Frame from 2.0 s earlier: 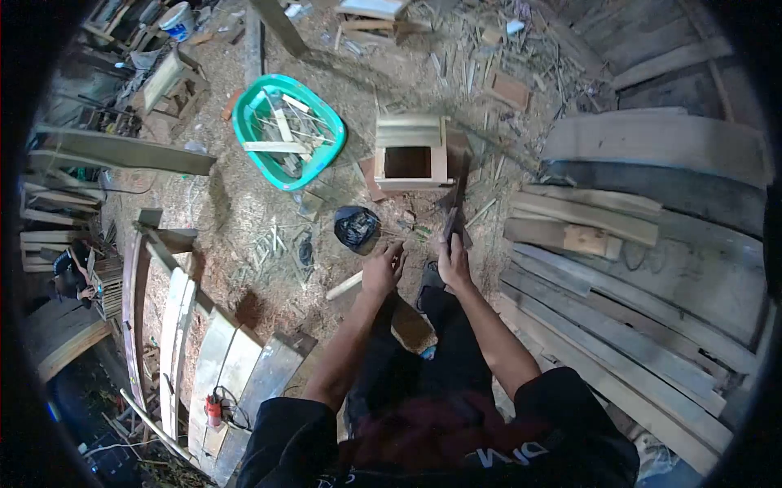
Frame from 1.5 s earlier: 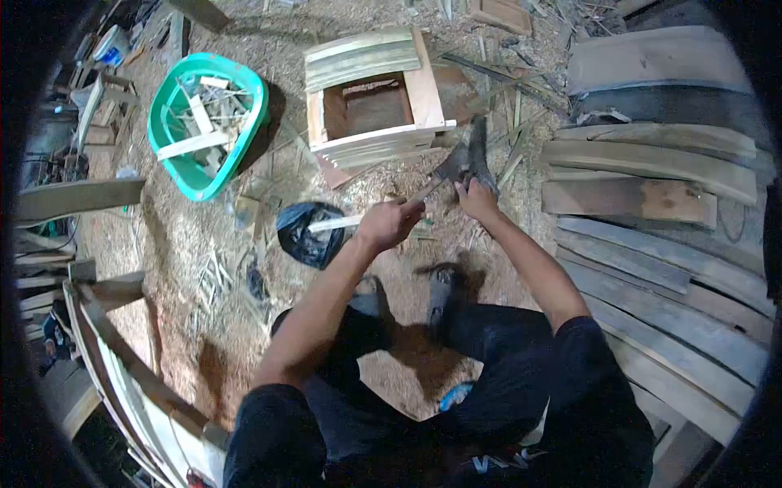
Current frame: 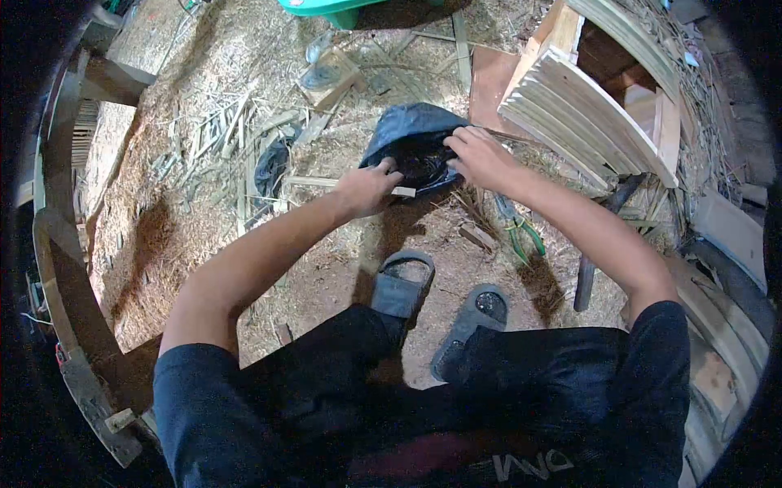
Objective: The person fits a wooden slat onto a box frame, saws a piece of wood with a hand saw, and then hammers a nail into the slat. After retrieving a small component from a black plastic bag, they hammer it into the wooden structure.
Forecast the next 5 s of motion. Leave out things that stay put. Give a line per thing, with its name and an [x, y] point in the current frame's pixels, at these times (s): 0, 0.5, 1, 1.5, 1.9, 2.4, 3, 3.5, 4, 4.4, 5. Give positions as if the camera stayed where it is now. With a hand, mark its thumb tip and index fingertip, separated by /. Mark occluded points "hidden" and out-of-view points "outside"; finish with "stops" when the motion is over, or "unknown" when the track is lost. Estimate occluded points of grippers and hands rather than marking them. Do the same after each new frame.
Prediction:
thin wooden slat: [347, 185] [347, 205] [344, 206] [345, 200] [385, 168] [368, 178] [366, 177] [367, 173] [556, 43] [633, 50] [631, 52]
small nail: hidden hidden hidden hidden [424, 153] [416, 145] [414, 142] [416, 147] [568, 119] [699, 155] [677, 110]
left hand: [388, 204]/[396, 179] [384, 227]/[413, 204] [384, 217]/[412, 206] [384, 220]/[408, 201] [394, 183]/[399, 173] [414, 148]/[414, 145] [407, 144]/[409, 142] [410, 145]/[408, 148] [569, 58]/[552, 23] [678, 110]/[691, 103] [670, 106]/[673, 99]
right hand: [451, 163]/[450, 145] [434, 179]/[419, 169] [421, 180]/[415, 163] [417, 172]/[419, 165] [423, 155]/[426, 158] [424, 142]/[419, 150] [423, 139]/[415, 146] [419, 152]/[417, 145] [573, 130]/[567, 113] [700, 160]/[703, 153] [682, 113]/[681, 110]

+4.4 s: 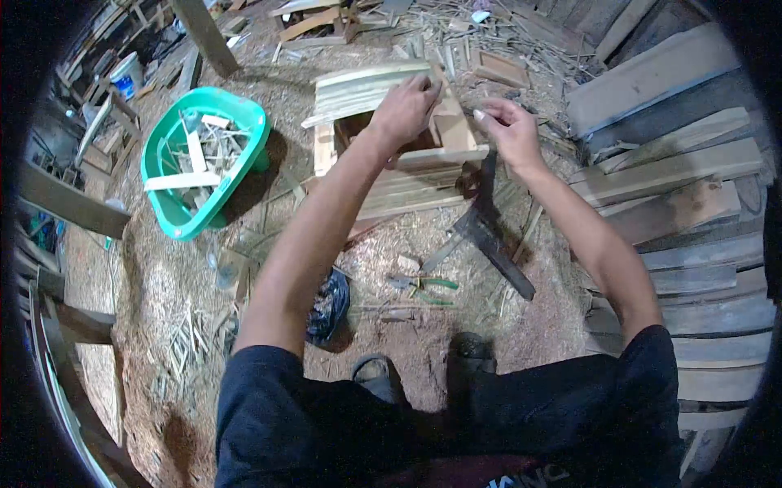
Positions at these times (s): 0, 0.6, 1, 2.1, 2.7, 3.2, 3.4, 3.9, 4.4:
small nail: [475, 112] [446, 96] [446, 97] [449, 95] stops
left hand: [431, 105]/[438, 86] [435, 102]/[434, 95] [434, 100]/[435, 92] [436, 101]/[436, 95] [434, 102]/[434, 96] [434, 102]/[434, 98] [435, 102]/[434, 97] [443, 99]/[439, 92] [442, 92]/[437, 88]
right hand: [477, 115]/[478, 106] [450, 94]/[451, 91] [451, 95]/[451, 91] [453, 93]/[455, 90] [448, 88]/[449, 85] stops

